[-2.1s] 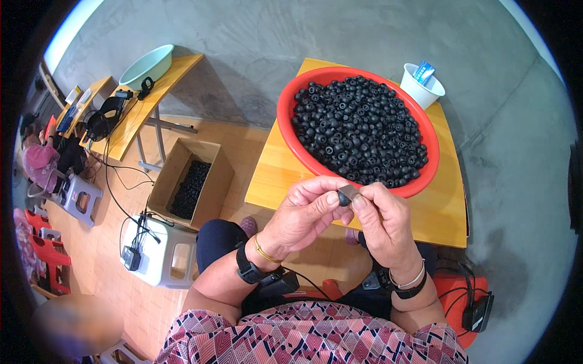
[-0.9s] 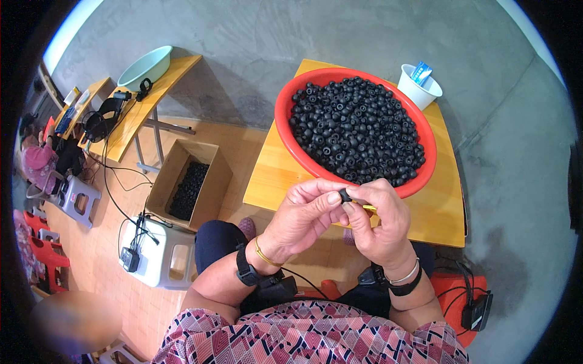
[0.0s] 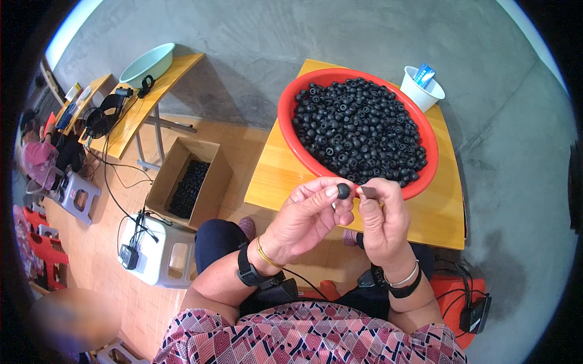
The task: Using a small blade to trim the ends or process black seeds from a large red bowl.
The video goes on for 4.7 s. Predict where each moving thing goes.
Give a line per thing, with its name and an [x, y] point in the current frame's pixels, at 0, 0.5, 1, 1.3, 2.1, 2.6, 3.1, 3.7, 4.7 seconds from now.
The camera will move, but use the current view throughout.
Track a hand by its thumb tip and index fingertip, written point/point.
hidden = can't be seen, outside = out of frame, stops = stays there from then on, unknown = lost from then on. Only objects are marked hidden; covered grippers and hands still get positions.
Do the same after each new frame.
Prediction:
small blade with yellow handle: [370, 194] [354, 192] [351, 194] [346, 195] [352, 191] [351, 192] [348, 195] [338, 208] [354, 209]
right hand: [367, 198]/[364, 192] [360, 199]/[357, 208] [356, 201]/[356, 210] [354, 202]/[353, 210] [359, 197]/[358, 209] [357, 197]/[356, 208] [355, 201]/[353, 209] [339, 219]/[339, 216] [347, 209]/[351, 200]

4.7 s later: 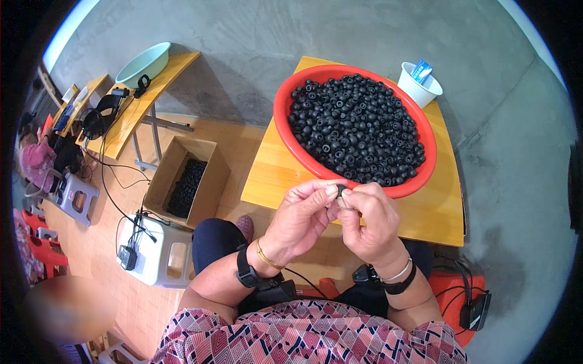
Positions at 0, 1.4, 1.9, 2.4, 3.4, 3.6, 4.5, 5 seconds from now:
small blade with yellow handle: [351, 207] [341, 192] [359, 212] [495, 187] [449, 171] [413, 174] [361, 200] [365, 202]
round black seed: [341, 190] [336, 191] [358, 216] hidden hidden hidden hidden hidden
round black seed: hidden hidden hidden hidden hidden [353, 187] [344, 201] [345, 200]
left hand: [327, 190]/[343, 181] [326, 189]/[344, 182] [353, 209]/[367, 189] [318, 176]/[331, 167] [351, 162]/[349, 151] [349, 191]/[356, 178] [332, 197]/[346, 189] [334, 197]/[349, 191]
right hand: [344, 207]/[348, 197] [344, 200]/[344, 207] [355, 223]/[364, 204] [496, 184]/[501, 187] [433, 175]/[427, 166] [410, 184]/[393, 178] [348, 207]/[348, 189] [349, 205]/[348, 191]

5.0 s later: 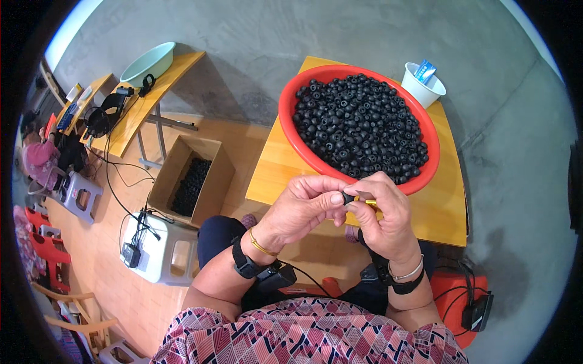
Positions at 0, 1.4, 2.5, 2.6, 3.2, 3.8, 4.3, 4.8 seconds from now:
small blade with yellow handle: [368, 200] [367, 189] [352, 192] [352, 192] [349, 197] [359, 192] [349, 193] [341, 199]
right hand: [352, 203]/[352, 189] [372, 197]/[363, 200] [358, 199]/[357, 209] [358, 199]/[356, 209] [355, 203]/[356, 212] [361, 199]/[361, 210] [356, 201]/[357, 210] [347, 208]/[350, 210]

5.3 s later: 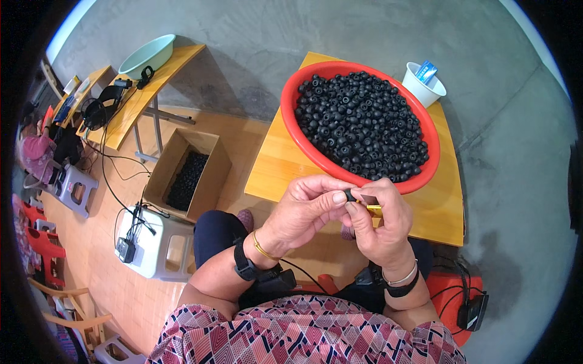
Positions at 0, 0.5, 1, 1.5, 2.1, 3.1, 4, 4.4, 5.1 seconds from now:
small blade with yellow handle: [372, 206] [370, 206] [383, 192] [373, 210] [373, 209] [490, 162] [452, 164] [440, 153] [379, 192]
round black seed: [351, 195] [349, 189] [340, 187] [347, 198] [358, 200] hidden hidden hidden hidden
round black seed: hidden hidden hidden hidden hidden hidden hidden [368, 147] [355, 186]
left hand: [337, 196]/[354, 189] [335, 194]/[347, 183] [330, 183]/[349, 178] [338, 196]/[354, 188] [344, 198]/[356, 193] [357, 168]/[353, 157] [370, 180]/[370, 172] [372, 144]/[374, 148] [350, 168]/[365, 163]
right hand: [352, 202]/[358, 191] [350, 200]/[358, 197] [359, 199]/[368, 187] [352, 205]/[355, 195] [357, 211]/[365, 194] [482, 166]/[468, 163] [444, 167]/[433, 168] [432, 162]/[421, 165] [356, 190]/[365, 173]

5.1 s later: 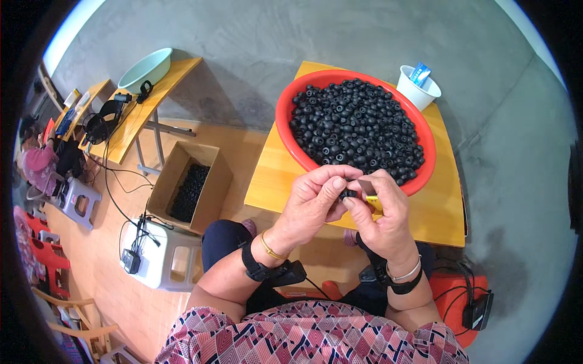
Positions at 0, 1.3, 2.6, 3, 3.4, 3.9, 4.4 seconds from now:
small blade with yellow handle: [372, 199] [371, 211] [387, 189] [361, 199] [357, 201] [356, 202] [345, 203]
round black seed: [348, 195] [350, 213] [345, 200] [347, 203] [348, 206] [348, 205] [347, 200]
left hand: [342, 178]/[357, 171] [347, 222]/[358, 206] [336, 199]/[354, 194] [338, 200]/[355, 196] [340, 204]/[357, 201] [341, 202]/[357, 201] [340, 202]/[352, 194]
right hand: [349, 198]/[357, 182] [358, 219]/[357, 201] [388, 195]/[381, 193] [368, 206]/[364, 212] [363, 209]/[359, 214] [362, 209]/[363, 218] [352, 213]/[356, 218]

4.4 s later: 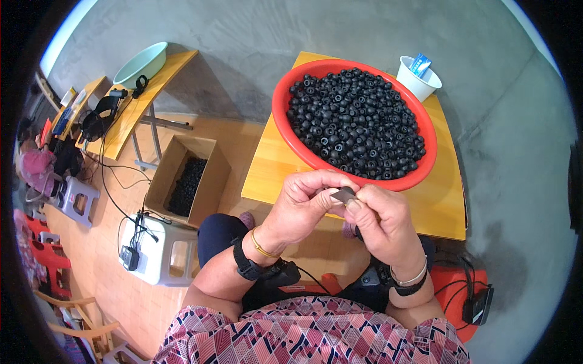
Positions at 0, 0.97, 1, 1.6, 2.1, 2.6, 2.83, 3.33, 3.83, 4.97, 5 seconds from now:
small blade with yellow handle: [345, 196] [362, 210] [362, 210] [368, 211] [356, 190] [353, 192] [341, 196] [358, 192] [344, 194] [470, 149] [467, 149]
left hand: [340, 195]/[352, 186] [337, 195]/[354, 186] [337, 195]/[354, 185] [331, 187]/[348, 179] [337, 192]/[354, 183] [338, 191]/[355, 181] [334, 190]/[351, 181] [335, 191]/[353, 181] [335, 189]/[350, 179] [342, 167]/[341, 153] [343, 168]/[342, 154]
right hand: [353, 205]/[357, 211] [351, 210]/[354, 195] [351, 211]/[354, 196] [350, 215]/[349, 205] [365, 196]/[361, 201] [362, 195]/[359, 203] [354, 197]/[356, 203] [365, 196]/[361, 204] [351, 203]/[354, 198] [463, 152]/[458, 147] [454, 151]/[448, 147]

